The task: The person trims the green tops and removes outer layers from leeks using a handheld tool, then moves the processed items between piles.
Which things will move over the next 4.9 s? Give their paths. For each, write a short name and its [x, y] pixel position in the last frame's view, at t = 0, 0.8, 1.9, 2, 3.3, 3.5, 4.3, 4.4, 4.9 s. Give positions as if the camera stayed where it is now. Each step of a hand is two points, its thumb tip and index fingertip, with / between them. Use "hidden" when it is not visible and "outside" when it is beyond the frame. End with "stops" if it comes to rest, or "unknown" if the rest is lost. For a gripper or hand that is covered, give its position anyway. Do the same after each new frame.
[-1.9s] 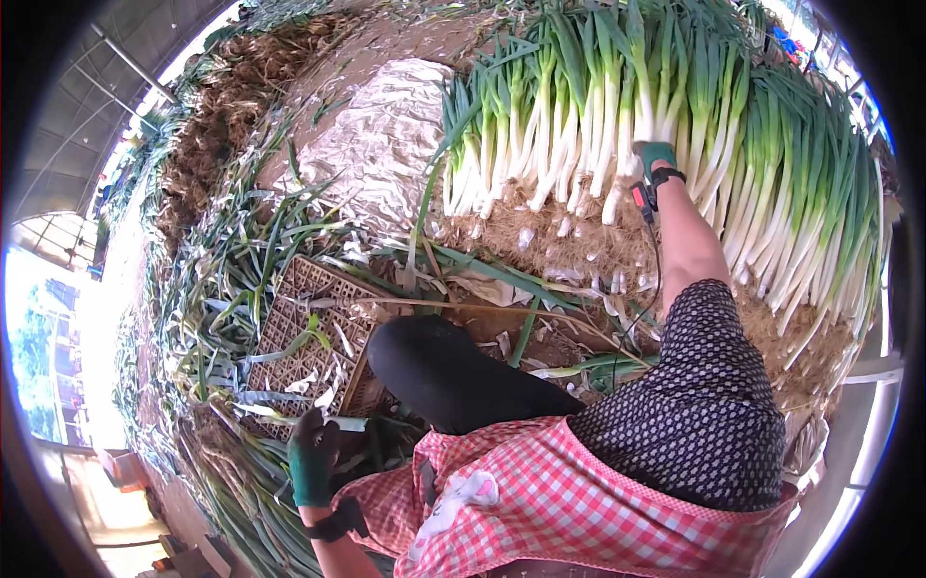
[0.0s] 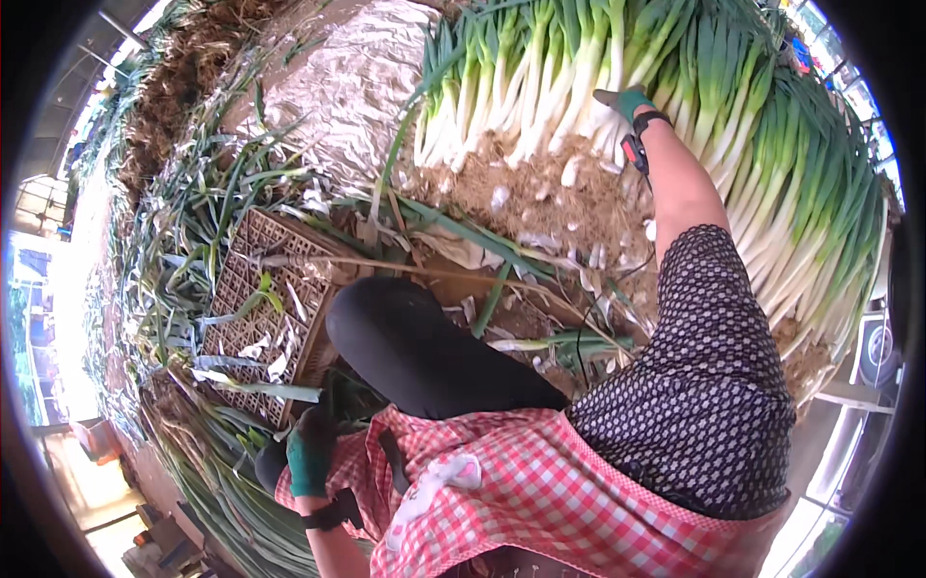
metal air gun with hose: [285, 262] [285, 262] [206, 367] [208, 369] [296, 326] [281, 351] [305, 348] [319, 336] [318, 341]
leek with a long thick stalk: hidden hidden [199, 459] [199, 459] [227, 388] [236, 405] [236, 405] [236, 405] [238, 395]
slender leek: hidden hidden [192, 465] [192, 465] [237, 371] [250, 381] stops
thick leek with broad leaves: hidden hidden [200, 473] [204, 474] [227, 402] stops
left hand: [323, 419]/[320, 412] [319, 440]/[307, 422] [208, 462]/[201, 469] [217, 475]/[211, 484] [245, 405]/[239, 402] [261, 399]/[273, 393] [279, 414]/[263, 412] [273, 421]/[262, 423] [277, 408]/[273, 408]
right hand: [589, 88]/[633, 81] [410, 264]/[416, 236] [229, 346]/[233, 342] [230, 343]/[233, 339] [307, 343]/[299, 328] [296, 362]/[304, 360] [308, 368]/[312, 354] [329, 361]/[329, 334] [335, 363]/[332, 322]

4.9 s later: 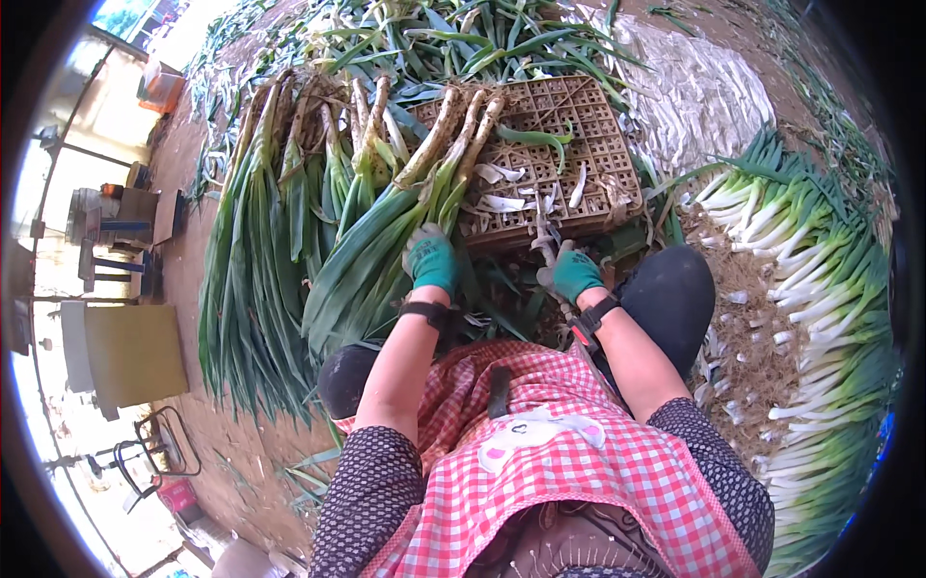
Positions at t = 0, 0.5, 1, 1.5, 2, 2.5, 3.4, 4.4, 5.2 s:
metal air gun with hose: [546, 238] [545, 236] [566, 221] [548, 247] [532, 236] [548, 240] [556, 157] [563, 170] [533, 242]
leek with a long thick stalk: [453, 199] [444, 199] [529, 170] [516, 192] [498, 192] [512, 208] [515, 210] [527, 211] [527, 211]
slender leek: [437, 191] [437, 191] [437, 191] [437, 191] [437, 191] [437, 191] [437, 191] [437, 191] [506, 220]
left hand: [435, 241]/[428, 236] [409, 259]/[395, 245] [501, 216]/[490, 213] [495, 246]/[485, 231] [516, 247]/[487, 208] [527, 246]/[499, 215] [535, 252]/[508, 233] [453, 214]/[426, 198] [483, 210]/[495, 220]
right hand: [542, 270]/[567, 238] [541, 268]/[562, 245] [550, 242]/[559, 244] [546, 276]/[559, 264] [534, 263]/[550, 250] [546, 269]/[559, 253] [547, 172]/[565, 168] [565, 178]/[579, 182] [536, 270]/[545, 257]

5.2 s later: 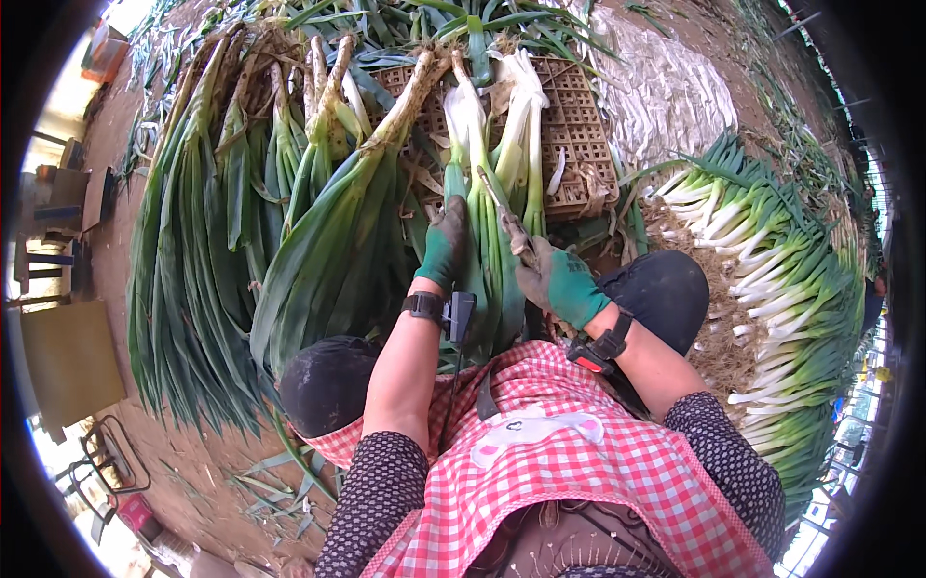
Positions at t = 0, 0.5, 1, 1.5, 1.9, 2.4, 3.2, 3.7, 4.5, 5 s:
metal air gun with hose: [514, 231] [489, 140] [512, 168] [501, 215] [467, 232] [506, 182] [455, 134] [436, 129] [495, 145] [479, 223]
slender leek: [482, 205] [487, 197] [479, 180] [520, 169] stops
thick leek with broad leaves: [363, 160] [363, 160] [363, 160] [361, 183] [389, 171] [462, 163] [463, 205] [466, 215] [517, 203] hidden
leek with loose outer leaves: hidden hidden hidden [386, 159] [386, 159] [386, 159] [386, 159] [386, 159] [386, 159] [438, 189]
left hand: [455, 193]/[464, 204] [462, 203]/[473, 211] [461, 202]/[482, 211] [361, 212]/[338, 202] [388, 195]/[369, 184] [446, 177]/[455, 168] [466, 239]/[471, 235] [472, 259]/[475, 246] [373, 199]/[356, 201] [444, 218]/[421, 217]
right hand: [517, 263]/[525, 248] [487, 160]/[501, 158] [501, 180]/[518, 182] [499, 242]/[512, 226] [466, 253]/[468, 239] [502, 199]/[512, 191] [455, 145]/[468, 138] [448, 149]/[456, 139] [495, 163]/[508, 145] [485, 246]/[496, 237]

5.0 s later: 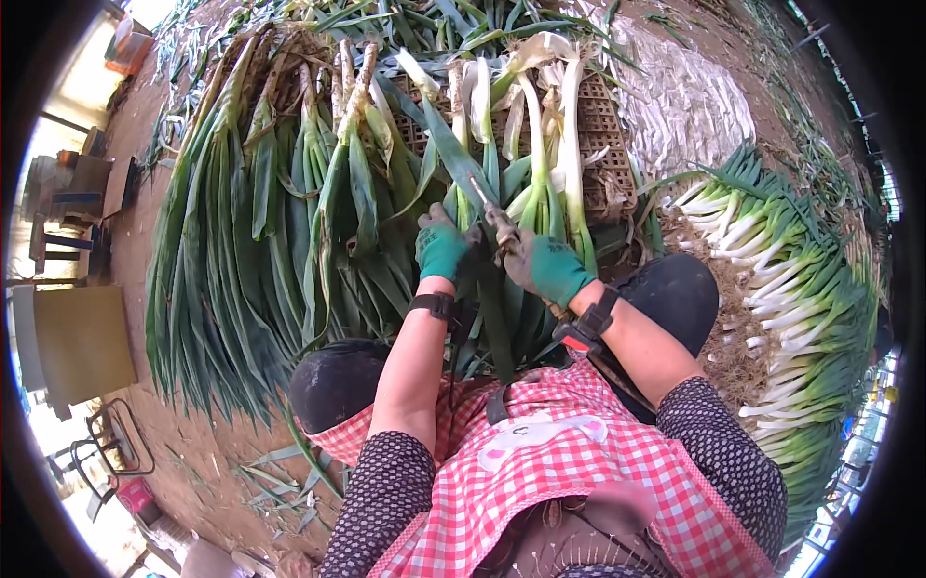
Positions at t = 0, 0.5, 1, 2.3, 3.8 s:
metal air gun with hose: [501, 225] [535, 194] [522, 199] [499, 189] [523, 154]
leek with loose outer leaves: [463, 188] [478, 186] [497, 183] [485, 193] [490, 147]
left hand: [466, 220]/[444, 217] [463, 217]/[443, 211] [491, 204]/[488, 205] [471, 212]/[478, 218] [387, 168]/[356, 156]
right hand: [505, 247]/[517, 240] [524, 226]/[538, 218] [520, 231]/[534, 219] [495, 209]/[506, 206] [517, 174]/[529, 174]

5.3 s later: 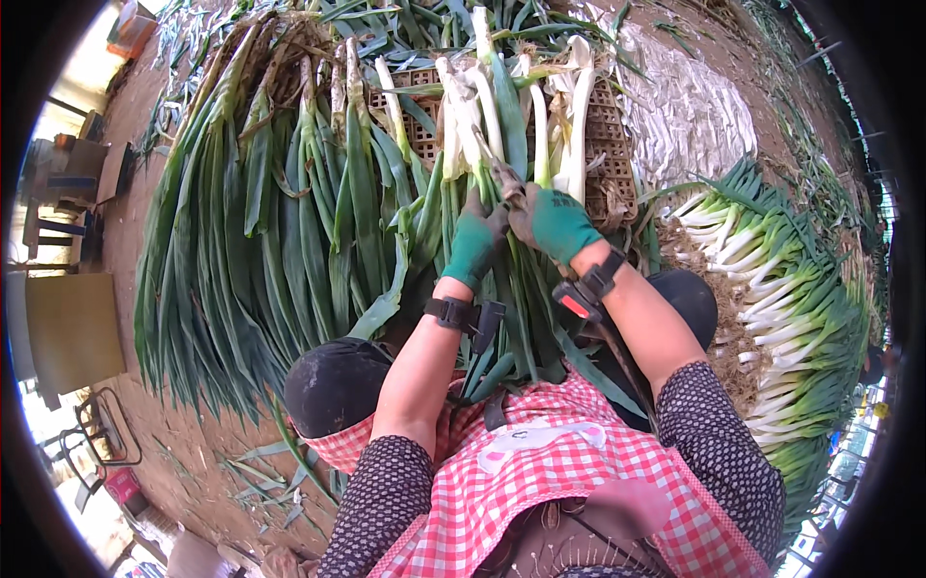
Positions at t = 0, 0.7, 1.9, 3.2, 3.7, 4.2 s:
metal air gun with hose: [508, 184] [500, 169] [506, 205] [405, 139] [400, 117] [435, 153]
leek with a bent stalk: [479, 173] [459, 184] [485, 163] stops
leek with dark leaves: [357, 130] [357, 130] [432, 162] [407, 177] [418, 173] [426, 177]
left hand: [502, 203]/[491, 185] [449, 201]/[471, 199] [454, 219]/[444, 215] [388, 204]/[403, 203] [391, 210]/[424, 209] [444, 205]/[447, 205]
right hand: [512, 208]/[526, 202] [498, 187]/[513, 191] [503, 223]/[517, 220] [404, 158]/[414, 156] [390, 124]/[401, 122] [448, 169]/[456, 168]

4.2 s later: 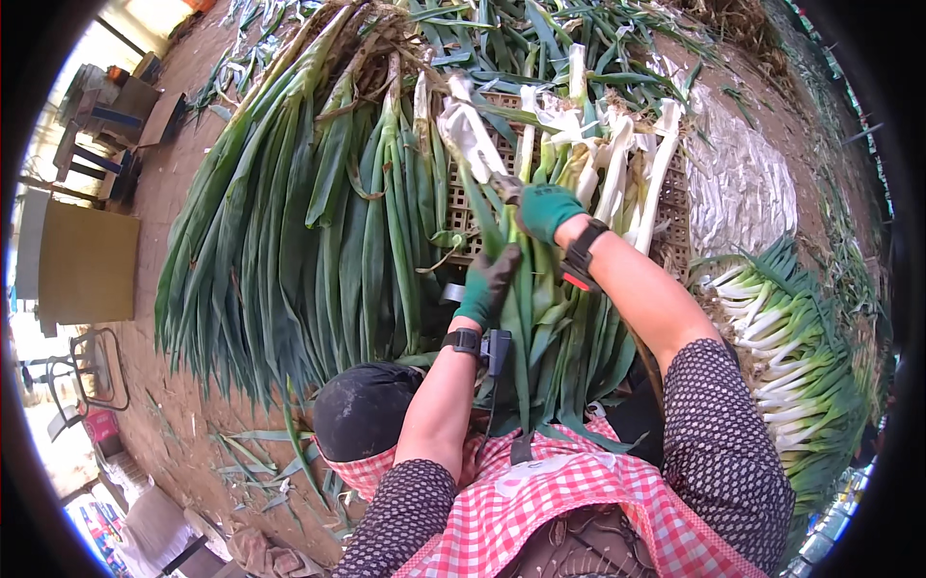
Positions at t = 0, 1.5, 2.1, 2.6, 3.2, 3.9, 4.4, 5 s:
metal air gun with hose: [508, 188] [518, 308] [511, 272] [467, 171] [440, 158] [597, 262] [566, 273] [504, 252]
leek with dark leaves: [509, 217] [525, 238] [525, 238] [525, 238] [525, 238] hidden hidden hidden
leek with long narrow leaves: [422, 142] [455, 230] [474, 240] [469, 229] [453, 226] [551, 239] [518, 227] [518, 227]
thin leek with green leaves: hidden [405, 172] [405, 172] [405, 172] [405, 172] [405, 172] [418, 181] [462, 218]
left hand: [511, 244]/[511, 242] [478, 290]/[482, 270] [494, 274]/[492, 269] [483, 266]/[484, 265] [456, 262]/[485, 275] [549, 278]/[539, 244] [447, 249]/[423, 231] [495, 270]/[469, 257]
right hand: [519, 208]/[524, 207] [519, 336]/[523, 319] [513, 295]/[524, 284] [461, 191]/[478, 190] [437, 173]/[451, 170] [588, 288]/[588, 290] [561, 303]/[567, 292] [501, 279]/[520, 270]

